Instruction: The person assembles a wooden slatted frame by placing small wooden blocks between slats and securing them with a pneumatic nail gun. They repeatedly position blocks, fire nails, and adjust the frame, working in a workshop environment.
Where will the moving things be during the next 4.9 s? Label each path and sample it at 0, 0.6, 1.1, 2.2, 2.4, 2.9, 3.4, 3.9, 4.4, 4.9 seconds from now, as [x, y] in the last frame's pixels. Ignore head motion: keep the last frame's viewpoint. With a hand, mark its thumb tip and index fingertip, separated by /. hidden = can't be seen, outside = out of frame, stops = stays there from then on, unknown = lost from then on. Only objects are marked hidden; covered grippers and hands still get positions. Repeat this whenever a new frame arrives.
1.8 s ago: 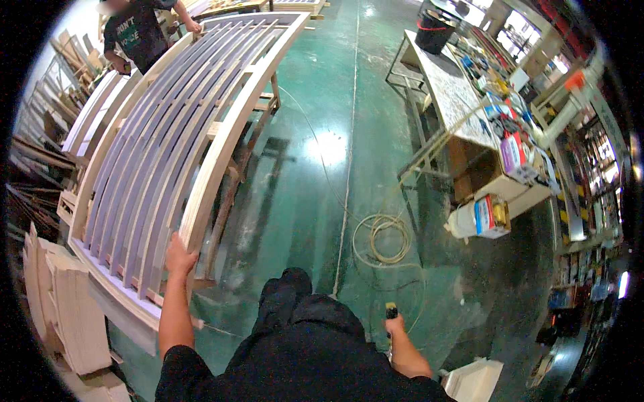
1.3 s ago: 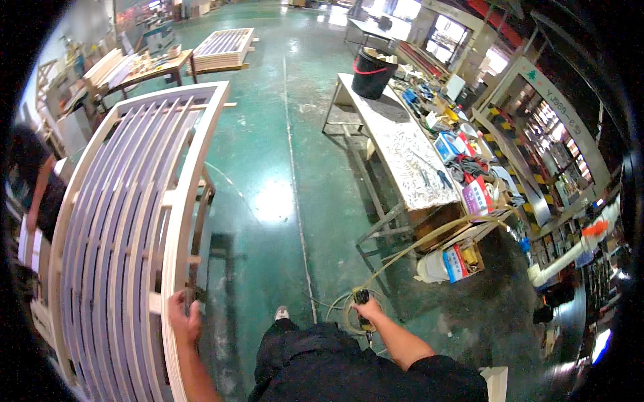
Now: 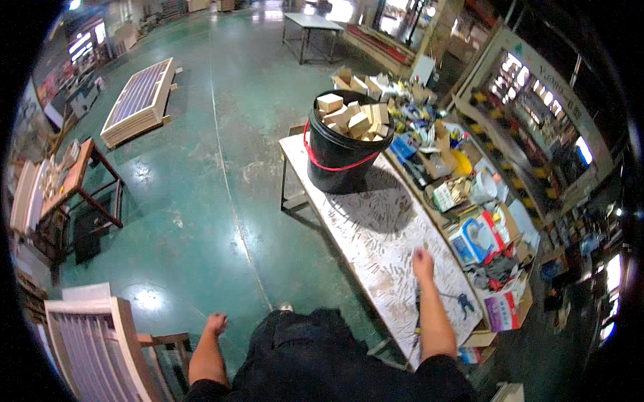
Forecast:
small plywood block: hidden hidden [342, 110] outside outside hidden hidden hidden hidden hidden
small plywood block: hidden hidden [369, 106] outside outside outside outside outside outside outside
left hand: [225, 315]/[226, 318] [247, 323]/[245, 327] [267, 324]/[268, 331] outside outside unknown
right hand: [415, 253]/[417, 252] [348, 137]/[339, 116] [352, 118]/[348, 104] outside outside outside outside outside outside outside

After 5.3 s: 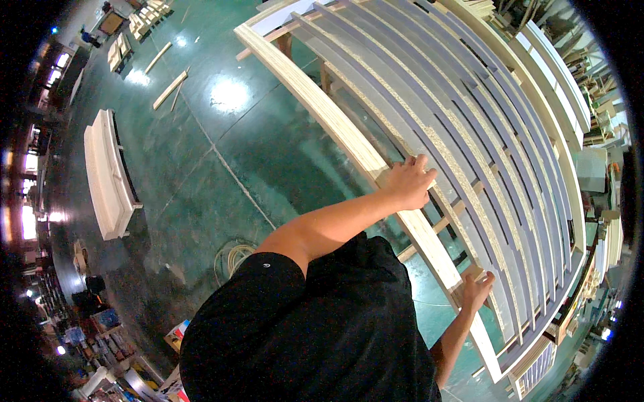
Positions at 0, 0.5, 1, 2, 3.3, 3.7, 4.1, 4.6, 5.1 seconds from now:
yellow and black pneumatic nail gun: hidden hidden hidden hidden outside outside outside [264, 398] outside
small plywood block: [428, 181] [417, 173] [417, 175] [418, 174] [407, 169] [405, 169] stops
small plywood block: [477, 276] [470, 260] [470, 263] [471, 260] [476, 259] [471, 274] stops
left hand: [424, 193]/[431, 174] [411, 175]/[413, 157] [407, 178]/[419, 147] [403, 165]/[413, 141] [398, 154]/[402, 132] [459, 181]/[460, 171] [382, 324]/[382, 321] [370, 312]/[370, 304] [422, 328]/[438, 323]
right hand: [471, 275]/[489, 272] [469, 258]/[483, 258] [469, 258]/[480, 265] [464, 261]/[482, 261] [464, 248]/[487, 251] [414, 325]/[430, 327] [304, 400]/outside [273, 396]/[266, 398] outside

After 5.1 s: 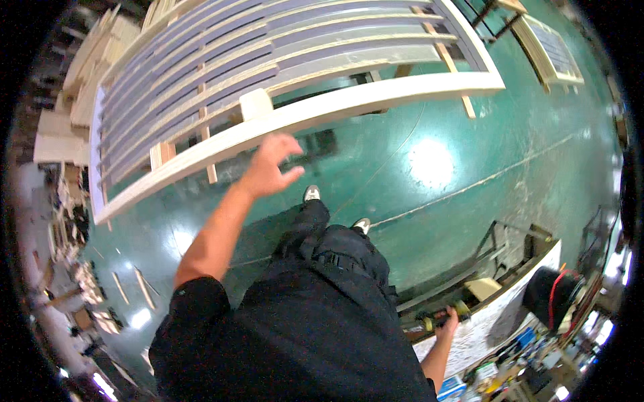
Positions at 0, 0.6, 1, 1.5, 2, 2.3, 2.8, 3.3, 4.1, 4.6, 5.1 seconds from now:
yellow and black pneumatic nail gun: [446, 316] [312, 133] [259, 114] [247, 110] [250, 110] [254, 108] [278, 109] [237, 129] [145, 170] [146, 168] [154, 166]
left hand: [299, 173]/[298, 152] [263, 151]/[271, 109] [266, 149]/[267, 99] [268, 146]/[266, 98] [269, 145]/[266, 98] [266, 147]/[266, 99] [262, 150]/[263, 99] [202, 176]/[192, 125] [175, 189]/[168, 148] stops
right hand: [449, 305]/[447, 308] [338, 156]/[332, 130] [295, 121]/[279, 108] [279, 117]/[270, 106] [281, 116]/[273, 107] [286, 116]/[277, 107] [311, 123]/[298, 108] [269, 141]/[257, 123] [164, 176]/[164, 159] [162, 175]/[166, 158] [173, 173]/[174, 158]

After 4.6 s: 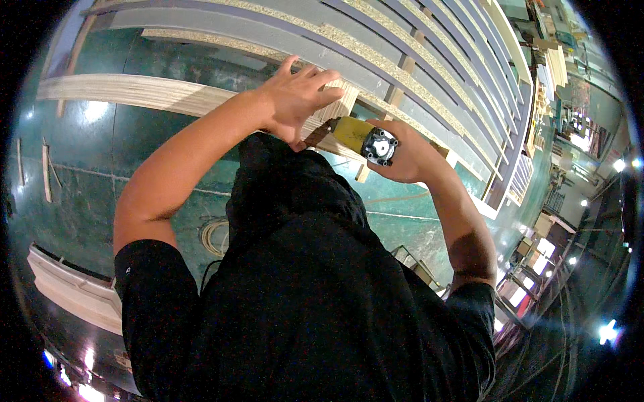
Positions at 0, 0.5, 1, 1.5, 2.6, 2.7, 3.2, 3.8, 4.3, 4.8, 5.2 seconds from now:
yellow and black pneumatic nail gun: [360, 139] [371, 150] [384, 208] [401, 224] [456, 184] [456, 185] [454, 188] [462, 180] [468, 239] [444, 278] [450, 287]
left hand: [291, 143]/[339, 91] [291, 142]/[336, 90] [317, 112]/[335, 73] [404, 181]/[433, 156] [409, 177]/[443, 160] unknown
right hand: [366, 168]/[359, 126] [377, 176]/[370, 140] [388, 223]/[387, 202] [401, 237]/[402, 224] [456, 200]/[456, 180] [456, 201]/[456, 181] [456, 203]/[457, 186] [460, 197]/[466, 193] [458, 245]/[459, 239] [438, 281]/[439, 275] [441, 291]/[446, 284]

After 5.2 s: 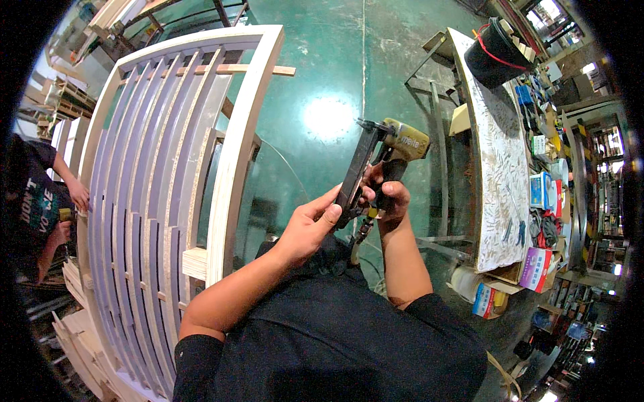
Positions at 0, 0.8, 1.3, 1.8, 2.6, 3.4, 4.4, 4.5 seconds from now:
yellow and black pneumatic nail gun: [384, 161] [400, 169] [406, 162] [365, 185] [365, 165] [382, 168] [407, 137] [409, 135]
left hand: [341, 207]/[345, 185] [329, 260]/[334, 236] [347, 277]/[364, 254] [357, 250]/[362, 208] [340, 237]/[343, 204] [297, 254]/[327, 192] [273, 233]/[309, 166] [268, 232]/[303, 165]
right hand: [390, 188]/[377, 172] [414, 179]/[406, 170] [417, 173]/[408, 173] [378, 173]/[366, 170] [362, 191]/[355, 199] [386, 179]/[372, 184] [424, 148]/[406, 152] [426, 145]/[408, 148]

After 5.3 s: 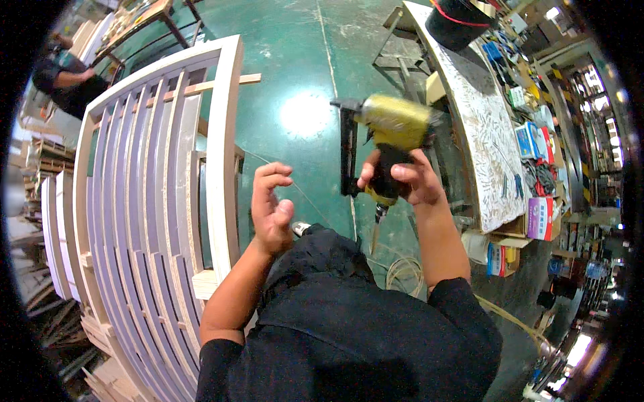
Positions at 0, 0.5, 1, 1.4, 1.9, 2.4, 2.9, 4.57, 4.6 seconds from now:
yellow and black pneumatic nail gun: [386, 136] [390, 199] [404, 181] [404, 183] [398, 221] [440, 222] [487, 185] hidden hidden
left hand: [288, 205]/[288, 180] [283, 234]/[282, 235] [295, 215]/[291, 213] [297, 222]/[293, 220] [302, 216]/[299, 214] [290, 271]/[288, 274] [310, 264]/[310, 266] [245, 366]/[234, 369] [247, 365]/[233, 368]
right hand: [391, 170]/[370, 148] [379, 202]/[388, 197] [394, 184]/[396, 190] [394, 188]/[395, 192] [385, 221]/[386, 225] [431, 224]/[434, 229] [479, 191]/[491, 190] [226, 257]/[210, 261] [220, 256]/[204, 259]

